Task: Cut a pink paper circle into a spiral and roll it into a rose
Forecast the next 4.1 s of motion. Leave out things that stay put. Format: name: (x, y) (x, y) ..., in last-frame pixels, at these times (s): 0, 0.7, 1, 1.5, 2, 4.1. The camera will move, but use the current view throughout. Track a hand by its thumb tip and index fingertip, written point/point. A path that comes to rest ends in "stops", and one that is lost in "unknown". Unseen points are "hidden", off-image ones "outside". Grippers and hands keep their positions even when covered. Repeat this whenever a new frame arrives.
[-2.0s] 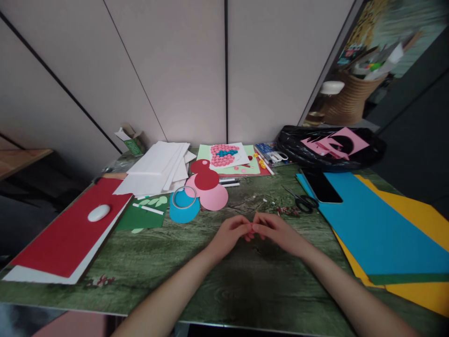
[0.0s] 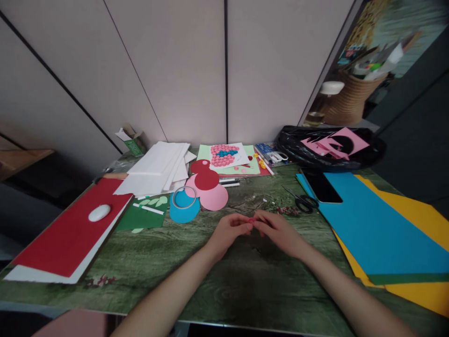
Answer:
left hand: (253, 226)/(254, 222) (251, 222)/(254, 225) (253, 226)/(254, 228) (254, 226)/(254, 228) (253, 228)/(252, 228) (242, 232)/(243, 242)
right hand: (254, 223)/(260, 232) (254, 219)/(261, 230) (253, 223)/(258, 232) (253, 224)/(259, 231) (254, 224)/(261, 231) (272, 185)/(270, 188)

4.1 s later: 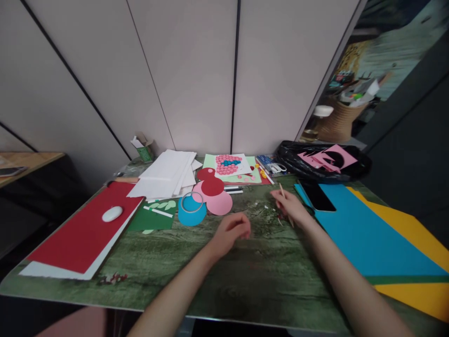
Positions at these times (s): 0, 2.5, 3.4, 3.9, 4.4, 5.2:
thin wooden stick: (286, 204) (293, 200) (296, 196) (290, 199) stops
right hand: (274, 193)/(272, 196) (286, 205)/(280, 191) (290, 200)/(285, 188) (286, 204)/(280, 190) stops

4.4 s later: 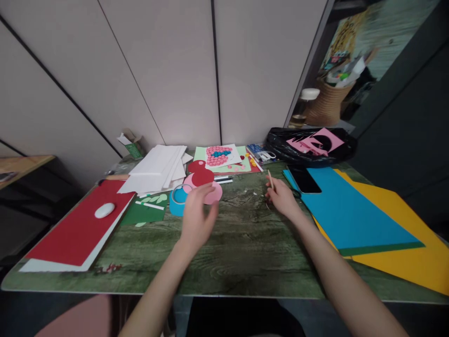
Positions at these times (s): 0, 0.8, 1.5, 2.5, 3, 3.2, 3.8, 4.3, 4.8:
pink paper circle: (213, 192) (212, 192) (226, 186) (229, 198) (228, 196) (224, 191) (219, 182) (214, 176) (219, 178)
black-handled scissors: (295, 194) (295, 194) (295, 194) (295, 194) (295, 194) (282, 196) (255, 192) (236, 186) (232, 189)
left hand: (217, 204)/(215, 191) (218, 200)/(222, 197) (216, 183)/(212, 177) (222, 191)/(218, 188) (220, 189)/(218, 190) (215, 187)/(216, 184) (209, 186)/(213, 181) (210, 187)/(203, 177) (217, 190)/(205, 178)
right hand: (271, 189)/(265, 177) (270, 189)/(264, 178) (277, 192)/(271, 176) (285, 183)/(282, 183) (290, 188)/(289, 188) (290, 197)/(292, 195) (263, 190)/(258, 187) (244, 203)/(248, 210) (241, 207)/(247, 215)

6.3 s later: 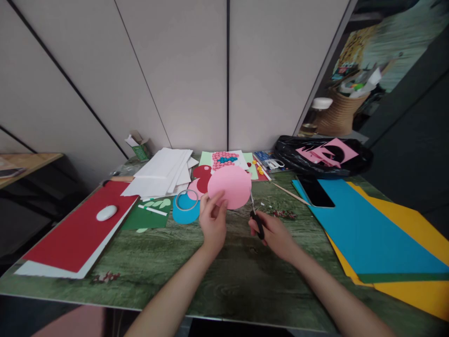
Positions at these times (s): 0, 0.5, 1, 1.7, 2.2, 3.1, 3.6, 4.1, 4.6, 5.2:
left hand: (226, 202)/(223, 192) (232, 203)/(223, 189) (235, 208)/(228, 192) (233, 206)/(229, 193) (232, 206)/(233, 199) (236, 210)/(233, 196) (235, 209)/(236, 200) (234, 207)/(233, 198) (234, 208)/(231, 195) (236, 208)/(229, 192)

